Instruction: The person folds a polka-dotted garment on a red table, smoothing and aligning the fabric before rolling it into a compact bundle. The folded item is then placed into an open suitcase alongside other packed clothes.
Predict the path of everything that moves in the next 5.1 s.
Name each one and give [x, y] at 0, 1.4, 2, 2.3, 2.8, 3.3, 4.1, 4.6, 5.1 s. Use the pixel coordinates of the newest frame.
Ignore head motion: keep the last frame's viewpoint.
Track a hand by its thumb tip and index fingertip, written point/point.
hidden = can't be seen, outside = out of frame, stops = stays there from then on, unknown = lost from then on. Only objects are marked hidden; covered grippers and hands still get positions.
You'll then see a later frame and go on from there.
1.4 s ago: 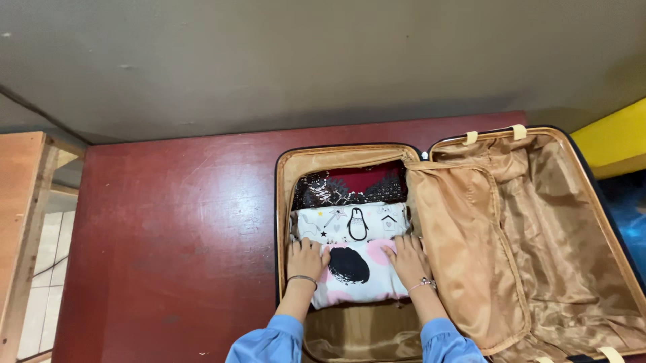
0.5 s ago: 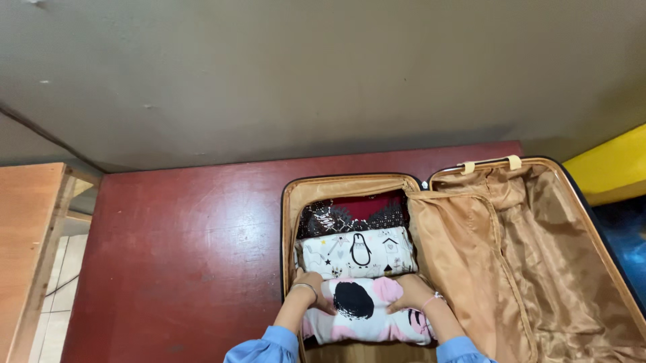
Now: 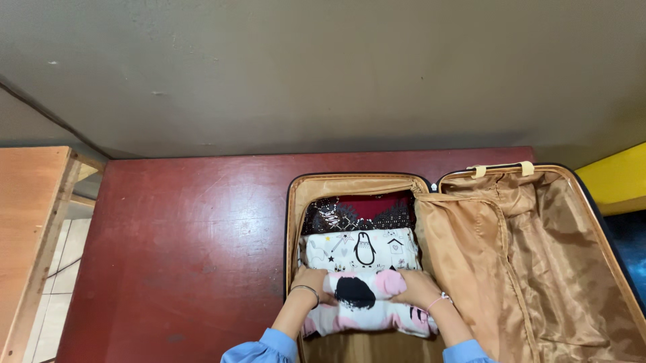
white garment with pink and black dots: [365, 300] [366, 285] [364, 275] [361, 272] [360, 272] [362, 288] [370, 282] [367, 282] [356, 309]
left hand: [334, 308]/[326, 280] [334, 293]/[369, 278] [319, 283]/[341, 253] [339, 288]/[338, 248] [326, 257]/[312, 237] [350, 277]/[337, 251] [348, 261]/[325, 238] [368, 284]/[364, 254] [363, 286]/[360, 261]
right hand: [391, 303]/[394, 276] [399, 291]/[376, 273] [404, 280]/[381, 259] [373, 286]/[379, 249] [375, 263]/[387, 236] [382, 279]/[386, 257] [404, 272]/[416, 249] [400, 282]/[400, 259] [431, 356]/[445, 327]

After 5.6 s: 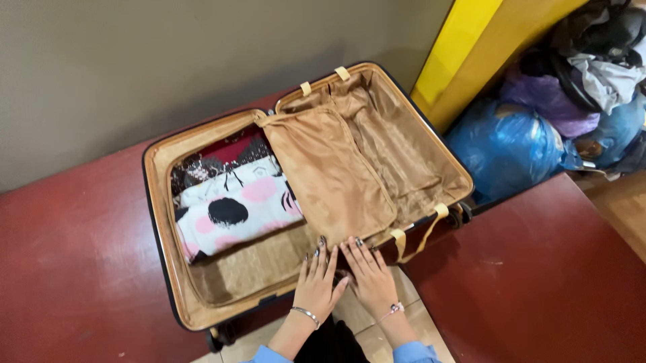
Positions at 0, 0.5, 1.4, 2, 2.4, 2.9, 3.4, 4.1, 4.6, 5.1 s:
left hand: [344, 279]/[332, 247] [346, 281]/[340, 256] outside/[463, 338] outside outside outside outside outside outside outside
right hand: [345, 273]/[345, 244] [400, 293]/[415, 265] outside outside outside outside outside outside outside outside

